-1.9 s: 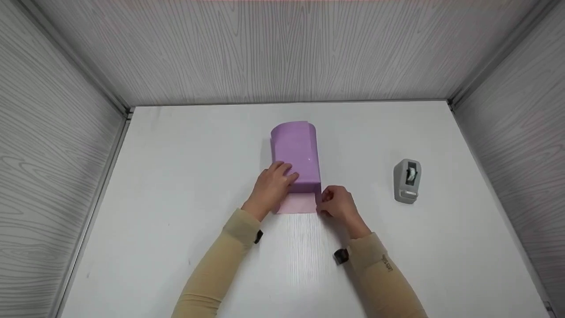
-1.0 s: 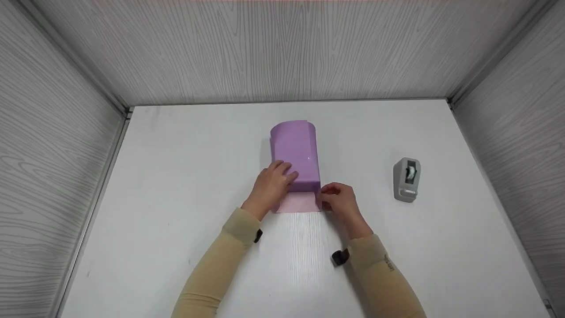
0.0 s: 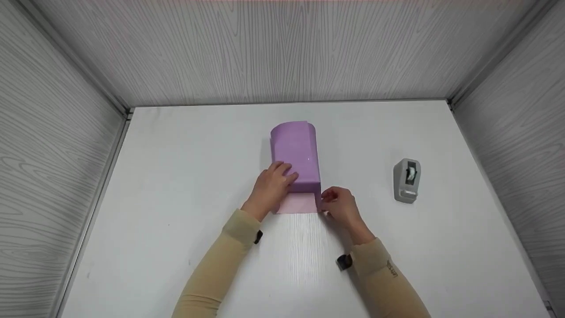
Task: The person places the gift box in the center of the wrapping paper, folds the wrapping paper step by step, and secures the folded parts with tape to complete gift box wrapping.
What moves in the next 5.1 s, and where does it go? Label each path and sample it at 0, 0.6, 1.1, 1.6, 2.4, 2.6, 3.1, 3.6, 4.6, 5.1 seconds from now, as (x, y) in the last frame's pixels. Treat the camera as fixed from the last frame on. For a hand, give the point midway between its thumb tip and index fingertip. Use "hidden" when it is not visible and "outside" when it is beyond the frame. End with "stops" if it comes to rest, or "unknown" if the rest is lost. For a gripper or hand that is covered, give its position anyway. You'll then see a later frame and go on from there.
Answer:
right hand: (317, 196) (307, 196) (303, 204) (302, 206) (296, 218) (294, 223) (304, 203) (295, 225) (297, 217) (297, 216)

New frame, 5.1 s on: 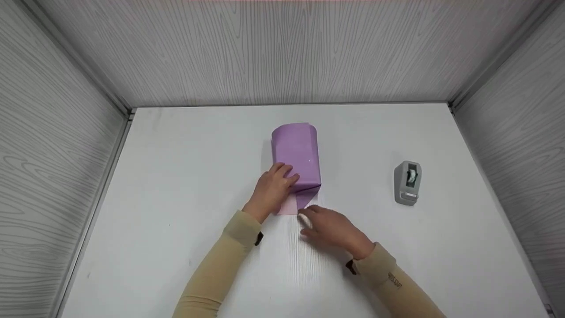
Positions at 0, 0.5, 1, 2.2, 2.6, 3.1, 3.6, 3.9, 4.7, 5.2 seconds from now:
left hand: (293, 176) (294, 176) (293, 176) (288, 181) (287, 181) (267, 181) (270, 182) (270, 184) (270, 189) (269, 190)
right hand: (297, 217) (307, 179) (298, 174) stops

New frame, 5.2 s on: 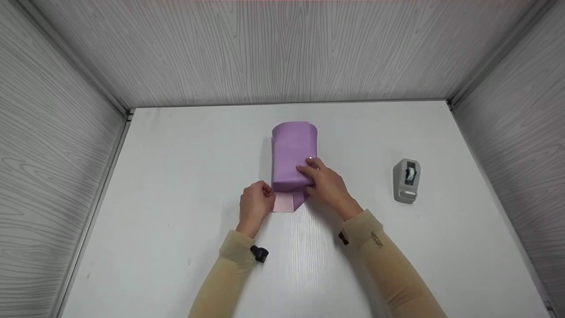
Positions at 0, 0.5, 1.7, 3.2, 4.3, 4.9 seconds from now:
left hand: (268, 190) (267, 193) (269, 191) (281, 199) (282, 204) (289, 213)

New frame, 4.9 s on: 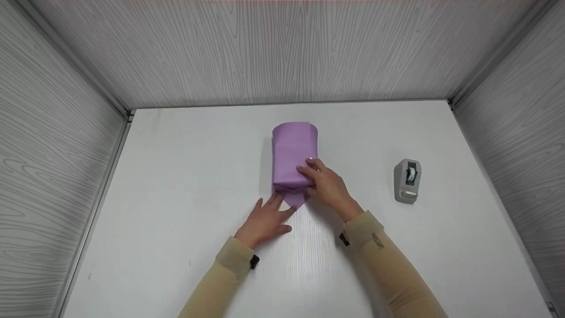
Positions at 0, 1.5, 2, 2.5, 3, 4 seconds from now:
left hand: (290, 214) (292, 220) (293, 218) (290, 208) (292, 202) (293, 195)

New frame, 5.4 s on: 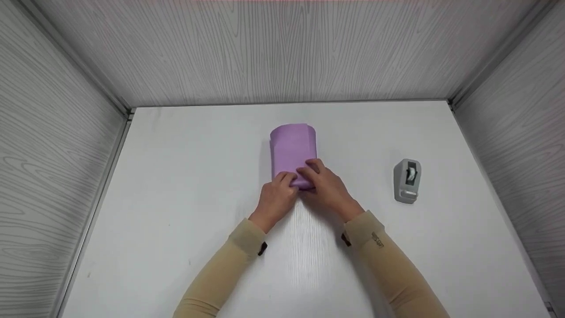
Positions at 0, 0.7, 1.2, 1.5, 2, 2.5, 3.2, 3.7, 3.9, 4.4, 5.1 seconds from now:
right hand: (295, 176) (298, 176) (299, 178) (298, 178) (299, 177) (319, 173) (375, 175) (414, 180) stops

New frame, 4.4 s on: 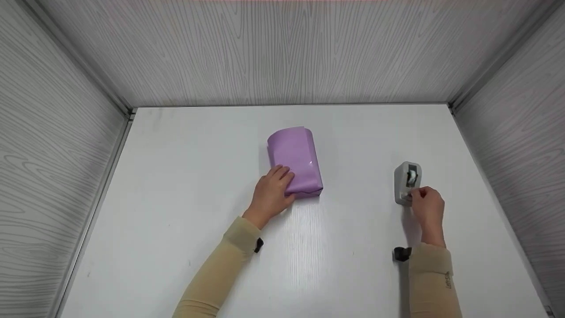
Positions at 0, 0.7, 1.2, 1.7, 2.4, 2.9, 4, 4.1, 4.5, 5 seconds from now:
right hand: (411, 186) (412, 183) (408, 188) (409, 195) (404, 201) (407, 199) (391, 202) (384, 200) (345, 195) (316, 195)

